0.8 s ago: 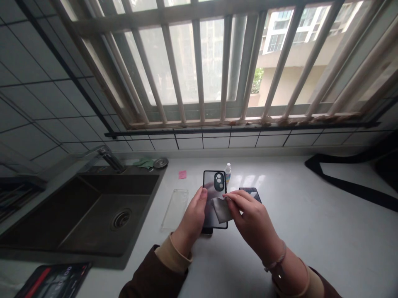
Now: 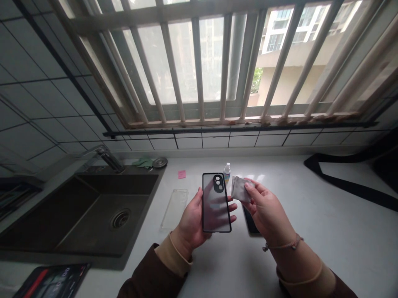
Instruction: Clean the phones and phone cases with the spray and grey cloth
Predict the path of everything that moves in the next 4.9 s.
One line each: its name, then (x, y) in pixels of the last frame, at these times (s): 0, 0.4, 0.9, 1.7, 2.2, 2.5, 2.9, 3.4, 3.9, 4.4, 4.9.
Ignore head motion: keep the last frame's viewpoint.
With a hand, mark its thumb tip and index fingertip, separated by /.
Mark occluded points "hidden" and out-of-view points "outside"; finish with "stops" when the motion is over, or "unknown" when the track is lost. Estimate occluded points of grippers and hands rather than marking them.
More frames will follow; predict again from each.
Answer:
black-rimmed translucent phone case: (216, 203) (226, 221) (213, 204) (219, 216) (209, 205) (220, 217) (221, 220) (210, 203) (217, 212) (206, 200) (215, 212)
grey cleaning cloth: (241, 190) (230, 185) (211, 209) (219, 197) (231, 196) (228, 188) (224, 194) (208, 223) (223, 193) (207, 222) (227, 187)
left hand: (202, 187)/(221, 184) (220, 200)/(236, 200) (204, 189)/(225, 194) (212, 194)/(232, 196) (202, 187)/(222, 192) (213, 193)/(234, 200) (218, 197)/(236, 203) (202, 188)/(220, 194) (212, 193)/(229, 199) (199, 187)/(218, 193) (209, 190)/(229, 194)
right hand: (246, 182)/(246, 178) (235, 199)/(223, 188) (224, 209)/(214, 205) (226, 206)/(214, 200) (239, 193)/(232, 192) (235, 195)/(227, 188) (231, 200)/(220, 194) (217, 223)/(209, 224) (231, 200)/(222, 193) (218, 228)/(207, 229) (237, 197)/(229, 189)

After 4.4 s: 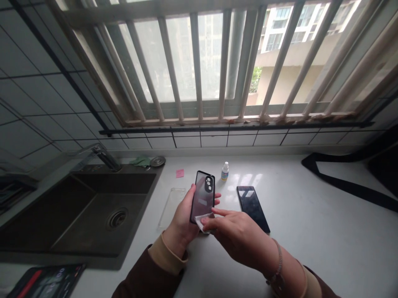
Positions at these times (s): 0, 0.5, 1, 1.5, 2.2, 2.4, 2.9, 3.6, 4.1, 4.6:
black-rimmed translucent phone case: (203, 199) (212, 212) (211, 212) (206, 205) (213, 210) (215, 211) (201, 196) (225, 222) (204, 198) (210, 211)
grey cleaning cloth: (204, 222) (225, 187) (221, 192) (212, 202) (237, 185) (222, 191) (207, 218) (222, 194) (205, 223) (231, 196)
left hand: (197, 186)/(216, 192) (207, 190)/(226, 193) (207, 190)/(225, 195) (202, 187)/(219, 188) (207, 189)/(221, 191) (212, 193)/(220, 187) (192, 184)/(208, 187) (221, 205)/(226, 188) (191, 184)/(210, 187) (210, 192)/(213, 188)
right hand: (215, 227)/(204, 229) (235, 196)/(227, 189) (229, 199)/(221, 194) (223, 210)/(211, 211) (239, 193)/(233, 184) (231, 199)/(221, 191) (216, 217)/(209, 220) (229, 204)/(221, 195) (215, 227)/(206, 228) (237, 190)/(233, 190)

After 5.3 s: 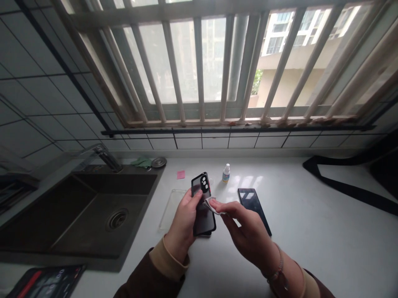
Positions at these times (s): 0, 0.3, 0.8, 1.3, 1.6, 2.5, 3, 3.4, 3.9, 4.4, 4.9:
black-rimmed translucent phone case: (203, 205) (193, 199) (219, 247) (208, 216) (201, 205) (209, 222) (194, 203) (177, 201) (176, 198) (208, 234) (209, 235)
grey cleaning cloth: (212, 206) (206, 220) (231, 193) (236, 194) (214, 213) (236, 191) (209, 212) (214, 211) (204, 228) (232, 194) (208, 213)
left hand: (205, 190)/(205, 187) (195, 186)/(194, 187) (228, 226)/(231, 225) (215, 200)/(214, 203) (204, 190)/(208, 191) (215, 202)/(214, 203) (187, 187)/(200, 183) (160, 187)/(176, 185) (166, 185)/(175, 187) (219, 204)/(230, 214) (207, 194)/(224, 216)
right hand: (224, 218)/(216, 212) (222, 231)/(214, 229) (241, 189)/(238, 190) (241, 198)/(237, 193) (221, 221)/(213, 216) (242, 193)/(238, 191) (221, 219)/(214, 218) (220, 210)/(216, 210) (213, 231)/(209, 234) (238, 193)/(235, 192) (224, 221)/(212, 214)

